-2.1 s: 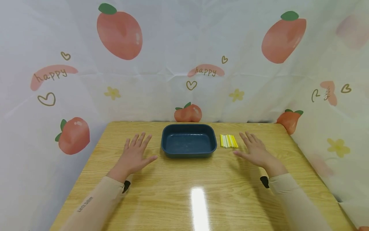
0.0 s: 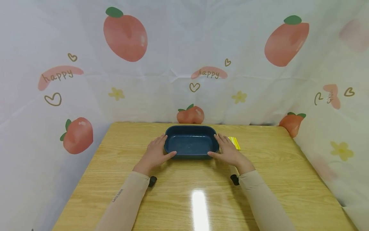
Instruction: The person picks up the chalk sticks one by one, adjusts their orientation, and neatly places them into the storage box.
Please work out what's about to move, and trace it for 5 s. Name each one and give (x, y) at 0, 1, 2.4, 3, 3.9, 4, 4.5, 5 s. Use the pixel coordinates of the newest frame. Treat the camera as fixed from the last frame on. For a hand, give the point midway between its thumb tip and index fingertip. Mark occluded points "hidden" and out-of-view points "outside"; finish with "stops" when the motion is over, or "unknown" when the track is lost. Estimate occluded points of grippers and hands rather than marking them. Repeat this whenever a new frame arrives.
right hand: (211, 144) (214, 145) (233, 136) (237, 135) (235, 139) (234, 139) (235, 141) (237, 144)

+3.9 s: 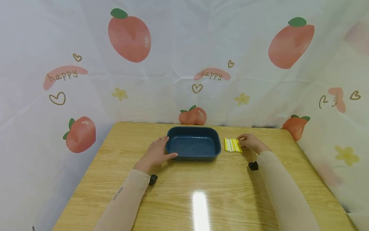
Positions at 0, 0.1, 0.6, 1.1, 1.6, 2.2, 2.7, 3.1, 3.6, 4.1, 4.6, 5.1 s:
yellow chalk stick: (240, 146) (240, 146) (240, 146) (243, 149) (245, 146) (243, 139) (238, 132) (228, 127) (210, 127) (194, 129) (184, 132) (182, 137)
right hand: (237, 141) (237, 141) (237, 143) (239, 146) (243, 142) (242, 135) (235, 127) (225, 123) (208, 123) (191, 124) (181, 128) (179, 134)

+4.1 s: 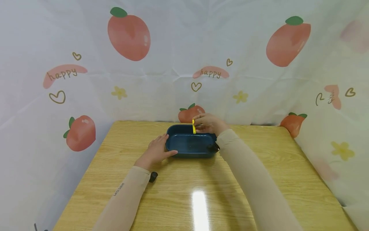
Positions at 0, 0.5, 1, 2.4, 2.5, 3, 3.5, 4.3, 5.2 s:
yellow chalk stick: (194, 126) (184, 130) (182, 135) (174, 145) stops
right hand: (191, 122) (180, 126) (179, 132) (179, 139) (179, 138) (178, 136) (177, 133) (189, 131) (211, 133)

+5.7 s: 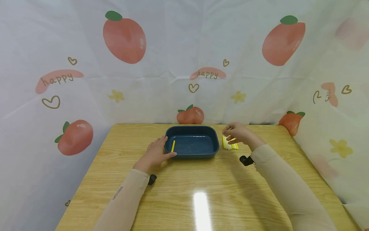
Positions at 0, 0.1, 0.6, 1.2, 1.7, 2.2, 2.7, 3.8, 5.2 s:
yellow chalk stick: (237, 146) (237, 146) (237, 146) (237, 146) (237, 146) (236, 144) (236, 145) (238, 142) (221, 131)
right hand: (222, 133) (224, 134) (231, 135) (234, 136) (234, 137) (233, 139) (234, 141) (236, 138) (218, 126)

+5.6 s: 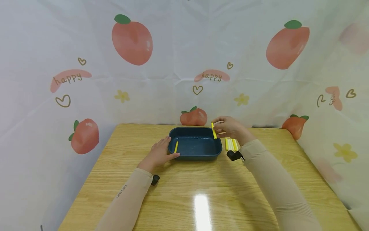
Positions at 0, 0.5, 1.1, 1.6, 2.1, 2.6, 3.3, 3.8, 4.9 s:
yellow chalk stick: (214, 131) (200, 133) (189, 136) (184, 139) (184, 143) (182, 145) (178, 147) stops
right hand: (211, 126) (196, 128) (186, 132) (181, 135) (181, 139) (179, 141) (182, 140) (184, 137) (201, 135)

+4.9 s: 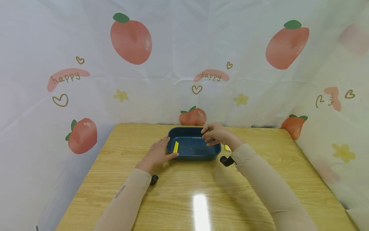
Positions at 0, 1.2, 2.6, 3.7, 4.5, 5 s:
right hand: (201, 135) (227, 138) (234, 140) (235, 145) (238, 142) (238, 136)

